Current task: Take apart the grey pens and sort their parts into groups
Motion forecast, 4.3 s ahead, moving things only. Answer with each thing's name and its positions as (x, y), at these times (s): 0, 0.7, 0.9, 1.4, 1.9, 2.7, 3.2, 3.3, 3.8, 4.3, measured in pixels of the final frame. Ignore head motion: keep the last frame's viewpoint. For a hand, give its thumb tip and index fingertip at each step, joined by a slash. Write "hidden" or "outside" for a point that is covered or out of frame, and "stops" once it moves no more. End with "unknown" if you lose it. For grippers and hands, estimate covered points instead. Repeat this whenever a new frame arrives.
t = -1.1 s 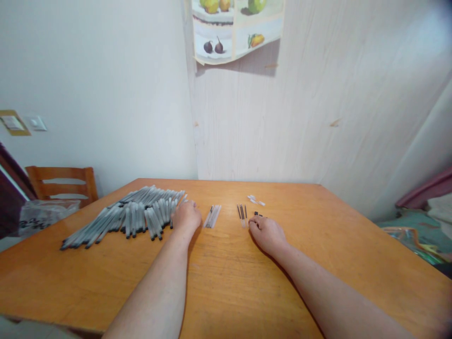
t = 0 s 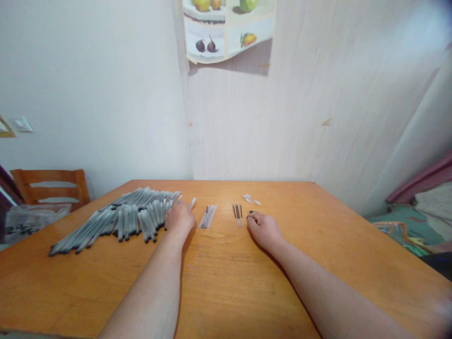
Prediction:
grey pen (barrel): (190, 208) (241, 215) (243, 217) (245, 216) (245, 216) (223, 208) (212, 203) (212, 204) (214, 202) (213, 207)
clear pen cap: (194, 201) (251, 205) (252, 207) (254, 207) (254, 208) (271, 203) (259, 197) (259, 197) (255, 199) (255, 200)
left hand: (188, 211)/(188, 211) (239, 220)/(244, 219) (242, 222)/(246, 221) (246, 218)/(246, 229) (247, 217)/(251, 226) (227, 205)/(230, 209) (216, 199)/(218, 202) (216, 199)/(218, 201) (217, 199)/(219, 202) (215, 203)/(218, 201)
right hand: (250, 219)/(247, 224) (255, 202)/(249, 211) (253, 203)/(249, 214) (255, 202)/(252, 212) (255, 201)/(252, 209) (274, 203)/(274, 204) (265, 199)/(264, 202) (265, 199)/(263, 200) (261, 198)/(262, 201) unknown

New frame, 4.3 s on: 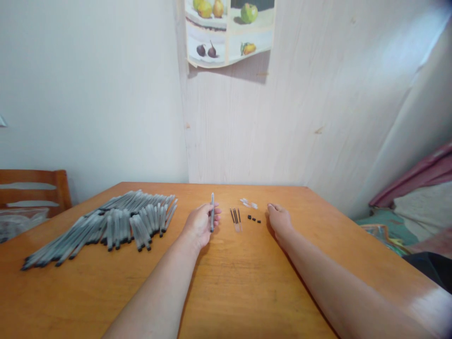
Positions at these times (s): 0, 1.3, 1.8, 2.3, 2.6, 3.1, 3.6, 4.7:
grey pen (barrel): (213, 212) (225, 209) (224, 210) (224, 210) (224, 210) (224, 209) (227, 207) (223, 208)
small black pen end piece: (212, 231) (236, 224) stops
left hand: (214, 207)/(217, 205) (230, 209)/(228, 209) (230, 209)/(227, 210) (230, 208)/(227, 210) (230, 209)/(227, 210) (230, 209)/(227, 210) (233, 212)/(232, 211) (232, 212)/(229, 213)

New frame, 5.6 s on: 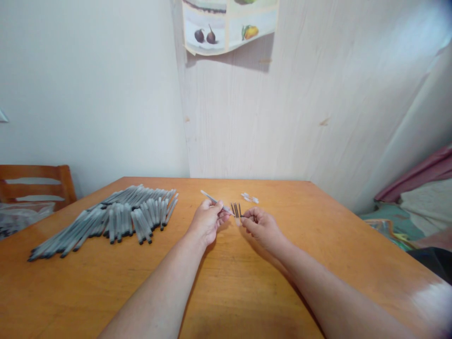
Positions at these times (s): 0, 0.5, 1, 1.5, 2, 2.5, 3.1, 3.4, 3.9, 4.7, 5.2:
grey pen (barrel): (215, 202) (213, 203) (214, 203) (218, 205) (201, 196) (190, 194) (193, 195) (195, 197) (195, 211) (198, 218) (197, 218)
small black pen end piece: (242, 217) (258, 215) (257, 218) hidden hidden hidden hidden hidden hidden hidden hidden
black ink refill: (223, 208) (220, 208) (221, 209) (225, 210) (226, 211) (240, 210) stops
left hand: (223, 202)/(220, 205) (220, 203)/(217, 205) (222, 203)/(219, 206) (227, 204)/(222, 207) (212, 198)/(208, 200) (200, 197)/(198, 198) (201, 197)/(199, 200) (201, 198)/(200, 202) (195, 215)/(194, 216) (195, 218)/(194, 222) (173, 209)/(170, 205)
right hand: (242, 218)/(246, 220) (261, 218)/(261, 219) (258, 218)/(259, 219) (243, 217)/(244, 224) (243, 223)/(244, 230) (250, 220)/(252, 227) (245, 221)/(249, 227) (242, 220)/(248, 228) (245, 220)/(250, 228) stops

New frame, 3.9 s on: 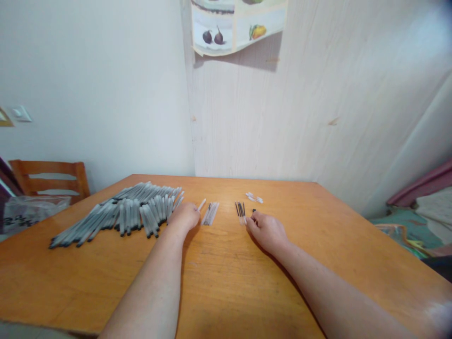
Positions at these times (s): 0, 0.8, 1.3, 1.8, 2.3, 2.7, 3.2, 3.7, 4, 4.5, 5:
grey pen (barrel): hidden hidden hidden hidden hidden (188, 193) (242, 203) (250, 207) (251, 208) (251, 209) (237, 200)
clear pen cap: hidden hidden hidden hidden hidden (198, 184) (261, 198) (269, 199) (271, 199) (272, 198) (279, 199)
left hand: (200, 212)/(198, 213) (199, 215)/(199, 219) (178, 206)/(176, 202) (172, 212)/(168, 205) (171, 212)/(168, 208) (185, 199)/(184, 197) (232, 209)/(233, 210) (243, 214)/(244, 218) (248, 214)/(245, 222) (251, 213)/(250, 223) (236, 202)/(239, 210)
right hand: (249, 219)/(253, 227) (250, 218)/(255, 226) (251, 219)/(256, 228) (251, 220)/(256, 228) (251, 220)/(256, 229) (251, 217)/(255, 226) (265, 198)/(257, 205) (266, 197)/(265, 206) (268, 195)/(268, 203) (268, 194)/(268, 202) (280, 196)/(281, 201)

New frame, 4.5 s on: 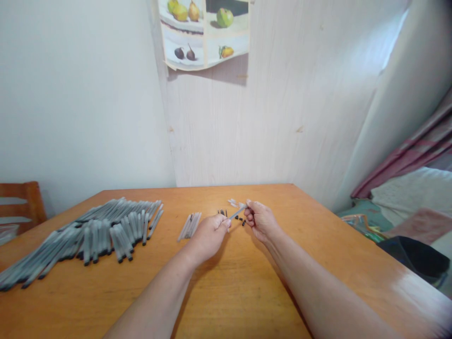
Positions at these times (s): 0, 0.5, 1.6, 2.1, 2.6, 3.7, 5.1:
grey pen (barrel): (232, 217) (217, 210) (213, 210) (206, 211) (210, 208) stops
clear pen cap: (245, 206) (256, 205) (251, 212) (245, 210) stops
small black pen end piece: hidden hidden hidden (211, 226) (221, 223) stops
left hand: (231, 221)/(231, 232) (216, 212)/(220, 220) (212, 214)/(215, 219) (211, 215)/(212, 216) (217, 211)/(217, 214) stops
right hand: (247, 201)/(248, 208) (259, 201)/(261, 205) (256, 211)/(256, 208) (251, 210)/(249, 208) (223, 221)/(217, 231) (222, 220)/(224, 229) (221, 221)/(225, 227)

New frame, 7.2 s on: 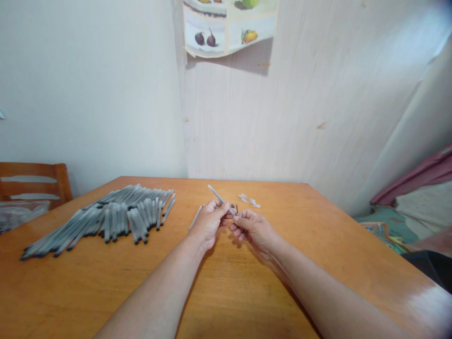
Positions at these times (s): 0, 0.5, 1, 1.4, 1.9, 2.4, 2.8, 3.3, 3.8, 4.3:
grey pen (barrel): (221, 199) (216, 200) (206, 199) (207, 199) (208, 200) (212, 201) (219, 201) (195, 194) (190, 197) (192, 204)
small black pen end piece: (234, 216) (234, 217) (266, 206) (262, 216) (260, 216) hidden hidden hidden hidden (260, 216)
black ink refill: hidden (222, 205) (212, 203) (213, 204) (214, 204) (218, 206) (224, 208) (222, 210) (236, 212) (237, 214)
left hand: (230, 204)/(228, 209) (224, 202)/(222, 205) (214, 199)/(212, 202) (215, 200)/(213, 203) (216, 201)/(215, 204) (221, 204)/(219, 206) (226, 205)/(224, 208) (203, 196)/(203, 199) (195, 202)/(195, 206) (192, 211)/(193, 217)
right hand: (233, 218)/(236, 222) (233, 219)/(236, 223) (262, 208)/(263, 210) (263, 215)/(262, 217) (262, 217)/(262, 216) (250, 213)/(249, 218) (235, 220)/(235, 226) (242, 222)/(244, 229) (246, 221)/(249, 228) (241, 223)/(245, 229)

